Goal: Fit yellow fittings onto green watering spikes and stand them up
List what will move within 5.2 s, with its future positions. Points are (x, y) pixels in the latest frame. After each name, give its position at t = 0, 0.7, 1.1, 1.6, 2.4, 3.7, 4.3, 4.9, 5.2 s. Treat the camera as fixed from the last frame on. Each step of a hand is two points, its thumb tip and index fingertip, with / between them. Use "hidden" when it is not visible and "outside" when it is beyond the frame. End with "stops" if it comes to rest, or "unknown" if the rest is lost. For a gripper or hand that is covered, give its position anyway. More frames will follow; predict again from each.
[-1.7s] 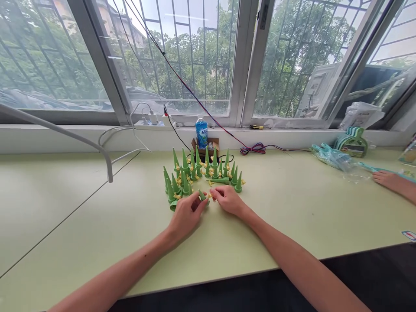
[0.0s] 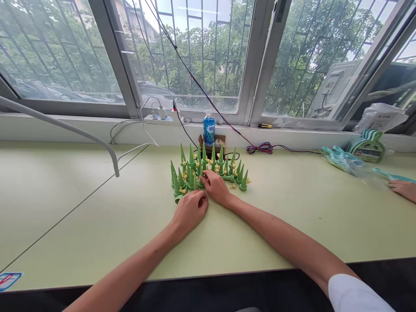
green watering spike: (228, 179) hidden hidden (218, 185) (217, 185) (211, 190) stops
small yellow fitting: (214, 181) (214, 181) (214, 181) (216, 191) hidden (218, 190) stops
left hand: (205, 198)/(204, 205) (210, 202)/(211, 207) (217, 199)/(216, 206) (216, 197)/(218, 203) (216, 191)/(217, 187) (214, 195)/(211, 199) stops
right hand: (201, 177)/(200, 175) (230, 183)/(221, 180) (227, 184)/(221, 183) (224, 186)/(220, 187) (217, 181)/(215, 177) (227, 182)/(224, 174) (222, 180)/(217, 177) (234, 185)/(230, 188) (227, 185)/(224, 188)

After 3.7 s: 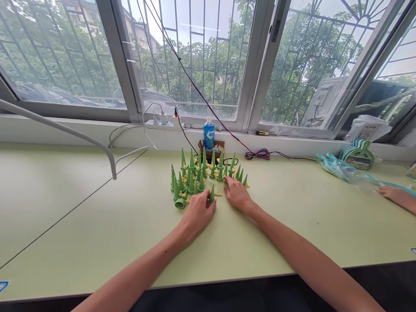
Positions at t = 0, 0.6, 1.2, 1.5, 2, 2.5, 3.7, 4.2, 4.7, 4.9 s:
small yellow fitting: (218, 195) (218, 195) (218, 195) (218, 195) (217, 193) (215, 193) (215, 188) stops
left hand: (214, 200)/(211, 204) (214, 200)/(210, 205) (215, 201)/(209, 205) (215, 200)/(210, 204) (214, 194)/(212, 201) (214, 194)/(211, 202) (212, 187)/(205, 198) stops
right hand: (227, 187)/(224, 179) (222, 185)/(217, 182) (234, 191)/(230, 193) (227, 190)/(224, 193) (219, 194)/(214, 193) (215, 195)/(214, 197) (217, 189)/(218, 188) stops

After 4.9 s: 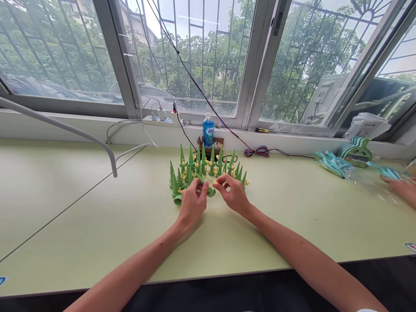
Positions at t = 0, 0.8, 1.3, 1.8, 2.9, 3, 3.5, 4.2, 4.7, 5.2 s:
small yellow fitting: (214, 184) (214, 187) (212, 190) (214, 192) (214, 189) (214, 189) (216, 190) (218, 186) stops
left hand: (209, 183)/(203, 193) (210, 186)/(204, 195) (210, 188)/(203, 197) (209, 186)/(203, 196) (212, 187)/(206, 196) (212, 186)/(206, 195) (214, 191)/(213, 196) (212, 183)/(212, 184) (215, 189)/(213, 187) (214, 189)/(213, 184)
right hand: (215, 184)/(217, 186) (213, 186)/(220, 192) (213, 187)/(223, 195) (213, 194)/(216, 195) (214, 185)/(219, 196) (214, 186)/(219, 196) (216, 187)/(222, 198) (219, 181)/(221, 189) (218, 182)/(224, 193) (219, 180)/(224, 192)

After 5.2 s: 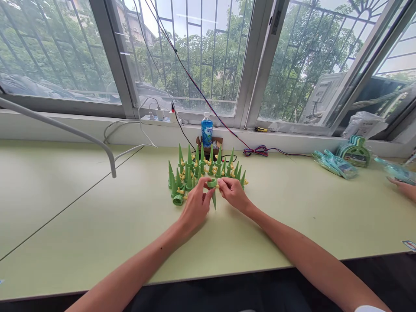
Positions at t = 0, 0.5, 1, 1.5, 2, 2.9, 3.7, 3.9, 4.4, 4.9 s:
left hand: (214, 189)/(212, 184) (206, 179)/(214, 199) (213, 184)/(214, 197) (218, 191)/(214, 195) (215, 192)/(215, 193) (216, 186)/(212, 199) (215, 191)/(217, 188) (217, 190)/(215, 187) (211, 179)/(218, 198) (217, 187)/(216, 196)

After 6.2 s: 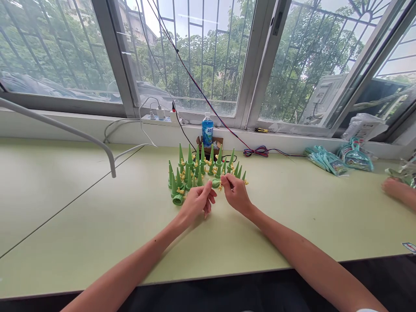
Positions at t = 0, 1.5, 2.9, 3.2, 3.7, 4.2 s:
left hand: (213, 181)/(216, 198) (215, 191)/(216, 183) (217, 188)/(215, 194) (219, 192)/(217, 190) (214, 190)/(214, 187) (214, 182)/(217, 199)

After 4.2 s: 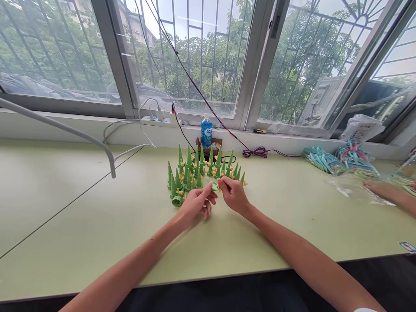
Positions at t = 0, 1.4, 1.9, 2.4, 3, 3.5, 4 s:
left hand: (214, 183)/(216, 199) (216, 189)/(211, 187) (214, 184)/(214, 193) (215, 185)/(217, 186) (215, 187)/(216, 181) (209, 182)/(208, 182) (213, 183)/(215, 207)
right hand: (219, 181)/(226, 191) (220, 179)/(224, 191) (215, 190)/(220, 197) (213, 192)/(217, 199) (216, 184)/(221, 196) (221, 179)/(227, 191) (219, 185)/(223, 195)

